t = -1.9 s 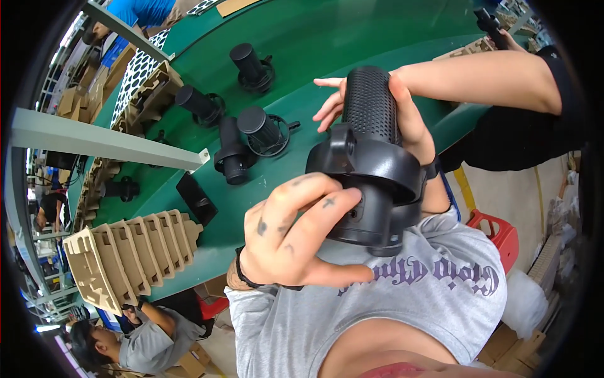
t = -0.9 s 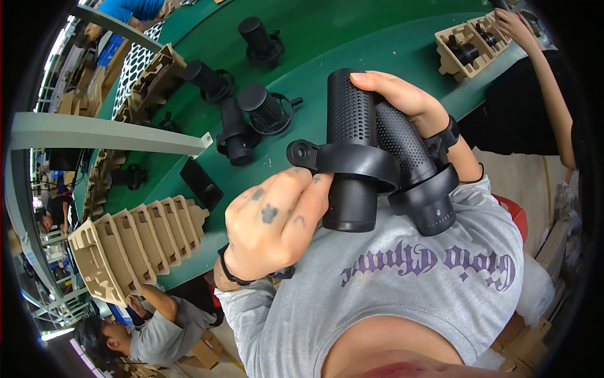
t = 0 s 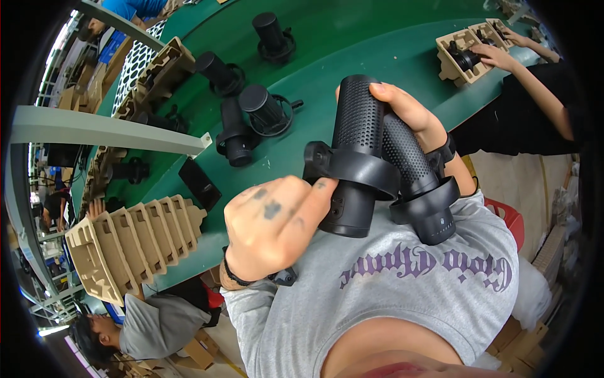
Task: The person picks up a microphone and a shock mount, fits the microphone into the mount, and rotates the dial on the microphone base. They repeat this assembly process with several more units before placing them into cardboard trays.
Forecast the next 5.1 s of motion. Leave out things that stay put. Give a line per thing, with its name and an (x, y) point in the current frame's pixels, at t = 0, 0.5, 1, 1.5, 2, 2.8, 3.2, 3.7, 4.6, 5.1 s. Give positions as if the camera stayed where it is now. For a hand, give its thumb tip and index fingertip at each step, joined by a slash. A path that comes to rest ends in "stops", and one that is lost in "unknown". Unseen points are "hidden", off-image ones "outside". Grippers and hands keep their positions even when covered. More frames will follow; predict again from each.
black microphone with shock mount: (355, 159) (384, 116) (391, 112) (388, 116) (387, 135) outside (403, 8) (393, 7) (425, 10) (348, 84)
black microphone with shock mount: (418, 181) (417, 191) (420, 195) (420, 196) (407, 163) (381, 112) (382, 126) (386, 138) (398, 142) (408, 119)
left hand: (317, 191)/(324, 178) (382, 201)/(338, 133) (345, 176)/(395, 169) (360, 185)/(396, 186) (360, 212)/(392, 212) (378, 171)/(347, 131) (370, 180)/(379, 171) (380, 210)/(402, 205) (355, 211)/(365, 220) (363, 181)/(372, 173)
right hand: (368, 82)/(354, 111) (446, 74)/(386, 43) (440, 71)/(378, 46) (435, 64)/(371, 46) (426, 58)/(362, 47) (438, 37)/(394, 27) (441, 39)/(392, 22) (426, 41)/(382, 26) (400, 30)/(361, 20) outside

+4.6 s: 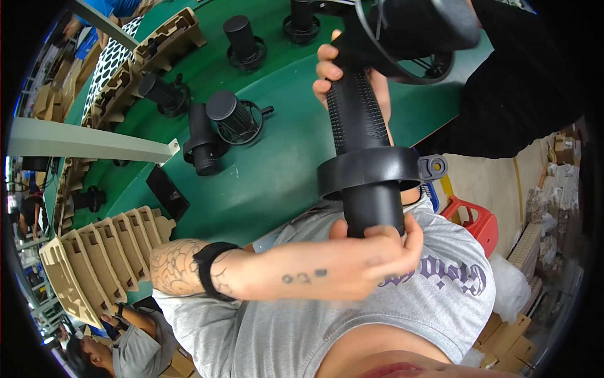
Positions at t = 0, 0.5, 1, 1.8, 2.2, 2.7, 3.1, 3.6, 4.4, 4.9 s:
black microphone with shock mount: (406, 28) (316, 103) (323, 71) (358, 83) (373, 75) stops
black microphone with shock mount: (366, 156) (371, 137) (361, 111) (395, 100) (414, 95) stops
black microphone with shock mount: (302, 19) (302, 19) (302, 19) (302, 19) (302, 19) (320, 25) (308, 8) (311, 69) (335, 184) (285, 228)
black microphone with shock mount: (243, 43) (243, 43) (243, 43) (243, 43) (243, 43) (243, 43) (243, 43) (231, 34) (280, 114) (207, 192)
left hand: (322, 225)/(332, 233) (329, 193)/(338, 185) (324, 172)/(334, 165) (360, 110)/(344, 72) (358, 110)/(332, 65) (299, 148)/(305, 138) (303, 147)/(310, 140) (293, 147)/(300, 141) (213, 197)/(168, 120) (234, 226)/(175, 204)
right hand: (377, 45)/(338, 33) (440, 15)/outside (361, 58)/(357, 13) (407, 71)/(411, 53) (422, 67)/(425, 53) outside outside (288, 30)/(286, 13) (380, 128)/(375, 61) (287, 158)/(272, 79)

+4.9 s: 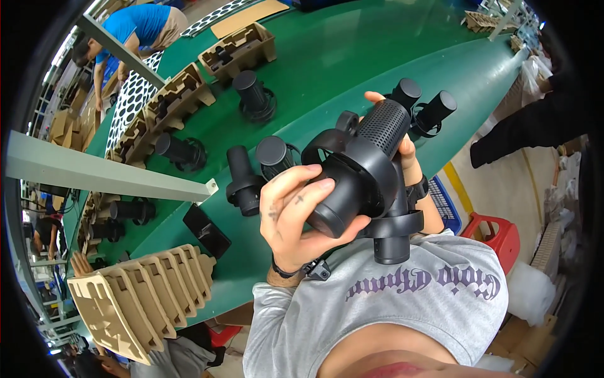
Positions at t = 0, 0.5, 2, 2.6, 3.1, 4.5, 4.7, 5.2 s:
black microphone with shock mount: (393, 217) (382, 234) hidden (324, 197) (317, 201) (297, 230) (296, 232) (334, 193)
black microphone with shock mount: (359, 168) (339, 177) (311, 228) (292, 72) (319, 74) (287, 99) (264, 112) (280, 148)
left hand: (364, 213)/(330, 178) (347, 227)/(350, 227) (326, 298)/(338, 298) (324, 250)/(265, 209) (303, 257)/(284, 246) (302, 312)/(300, 307) (300, 313)/(294, 309) (247, 279)/(240, 274)
right hand: (408, 143)/(363, 91) (388, 140)/(340, 95) (364, 163)/(303, 130) (372, 103)/(323, 111) (370, 103)/(327, 104) (317, 128)/(263, 133) (300, 136)/(260, 147) (359, 127)/(360, 70)

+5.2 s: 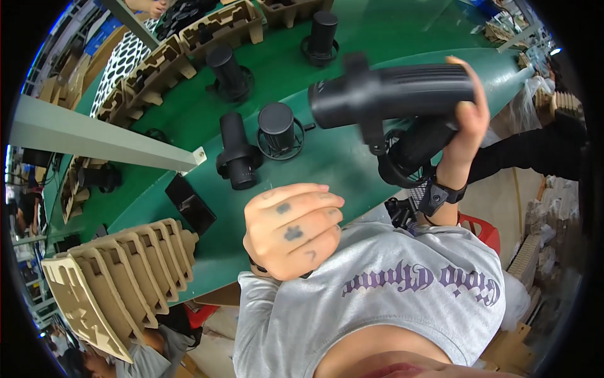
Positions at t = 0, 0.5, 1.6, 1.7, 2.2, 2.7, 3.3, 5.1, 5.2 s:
black microphone with shock mount: (415, 151) (382, 149) (390, 133) (384, 135) stops
black microphone with shock mount: (387, 96) (349, 105) (339, 103) stops
black microphone with shock mount: (321, 39) (321, 39) (321, 39) (321, 39) (329, 41) (314, 54) (380, 16) (469, 191) (468, 192)
black microphone with shock mount: (229, 74) (229, 74) (229, 74) (229, 74) (229, 74) (229, 74) outside (501, 159) (500, 159)
left hand: (332, 236)/(330, 228) (320, 133)/(332, 122) (340, 140)/(351, 134) (334, 152)/(345, 148) (336, 162)/(342, 163) (337, 165)/(342, 164) (321, 220)/(344, 216) (291, 25)/(291, 23) (287, 24)/(287, 23)
right hand: (463, 99)/(453, 57) (353, 111)/(358, 74) (392, 124)/(395, 107) (387, 125)/(390, 104) (327, 40)/(323, 17) (283, 45)/(244, 37) outside (481, 177)/(474, 157) (480, 176)/(473, 157)

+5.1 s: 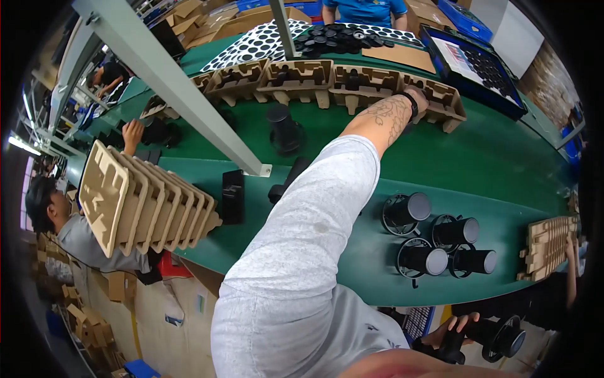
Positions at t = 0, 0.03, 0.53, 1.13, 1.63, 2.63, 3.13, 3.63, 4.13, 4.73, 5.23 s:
black microphone with shock mount: (451, 345) (451, 345) (451, 345) (446, 351) (442, 351) (422, 356) (421, 356) outside outside (434, 366) outside
black microphone with shock mount: (495, 336) (495, 336) (500, 338) (493, 344) (489, 342) (488, 331) (494, 328) (469, 377) outside (491, 355) outside
black microphone with shock mount: (328, 201) (328, 201) (328, 201) (328, 201) (328, 201) (328, 201) (297, 246) (435, 194) (479, 213) stops
black microphone with shock mount: (289, 181) (289, 181) (289, 181) (289, 181) (289, 181) (289, 181) (289, 181) hidden hidden (293, 182) (405, 273)
brown molded cardboard tray: (434, 101) (431, 99) (394, 91) (342, 82) (315, 82) (384, 117) stops
brown molded cardboard tray: (363, 87) (359, 86) (320, 79) (270, 78) (249, 81) (262, 83) (273, 86) stops
left hand: (418, 109)/(419, 106) (415, 106)/(416, 104) (384, 93)/(378, 89) (322, 83)/(325, 81) (300, 85)/(291, 79) (305, 94)/(311, 80) (280, 267)/(277, 240) (454, 196)/(476, 147) (484, 214)/(496, 201) (301, 189)/(287, 176) (404, 299)/(444, 177)
right hand: (471, 340)/(479, 320) (471, 339)/(479, 320) (476, 331)/(476, 318) (470, 345)/(475, 325) (467, 344)/(473, 323) (456, 332)/(461, 305) (464, 332)/(468, 301) (442, 377)/(454, 357) outside/(455, 366) (471, 352)/(486, 330) outside/(467, 369)

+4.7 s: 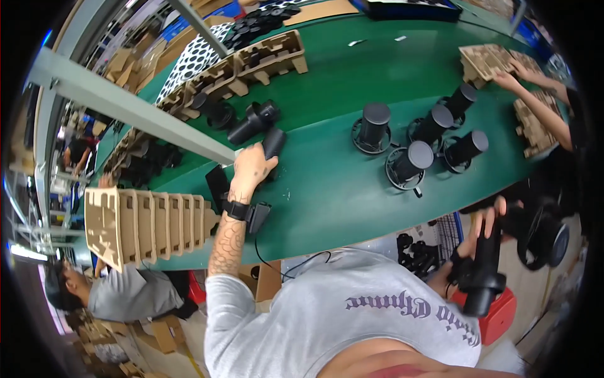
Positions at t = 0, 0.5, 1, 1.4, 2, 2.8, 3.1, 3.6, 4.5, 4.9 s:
black microphone with shock mount: (483, 269) (471, 309) (455, 327) (460, 327) (438, 272) (421, 265) (428, 263) (440, 258) (445, 244) (424, 246)
black microphone with shock mount: (536, 232) (527, 293) (505, 314) (509, 306) (448, 208) (384, 207) (394, 209) (410, 206) (405, 238) (382, 245)
black microphone with shock mount: (269, 151) (343, 125) (517, 149) (507, 147) (491, 146) (491, 146) (491, 146) hidden hidden hidden
left hand: (279, 154)/(263, 150) (373, 164)/(334, 44) (512, 153)/(521, 117) (499, 142)/(504, 124) (408, 251)/(413, 157) (371, 256)/(355, 191) (372, 254)/(377, 216) (367, 253)/(398, 264) (336, 254)/(359, 241) (333, 264)/(341, 263)
right hand: (514, 239)/(517, 209) (503, 288)/(520, 262) (486, 311)/(490, 295) (488, 307)/(492, 293) (479, 238)/(489, 189) (449, 196)/(428, 152) (455, 194)/(431, 148) (469, 185)/(431, 135) (461, 241)/(411, 196) (420, 229)/(370, 192)

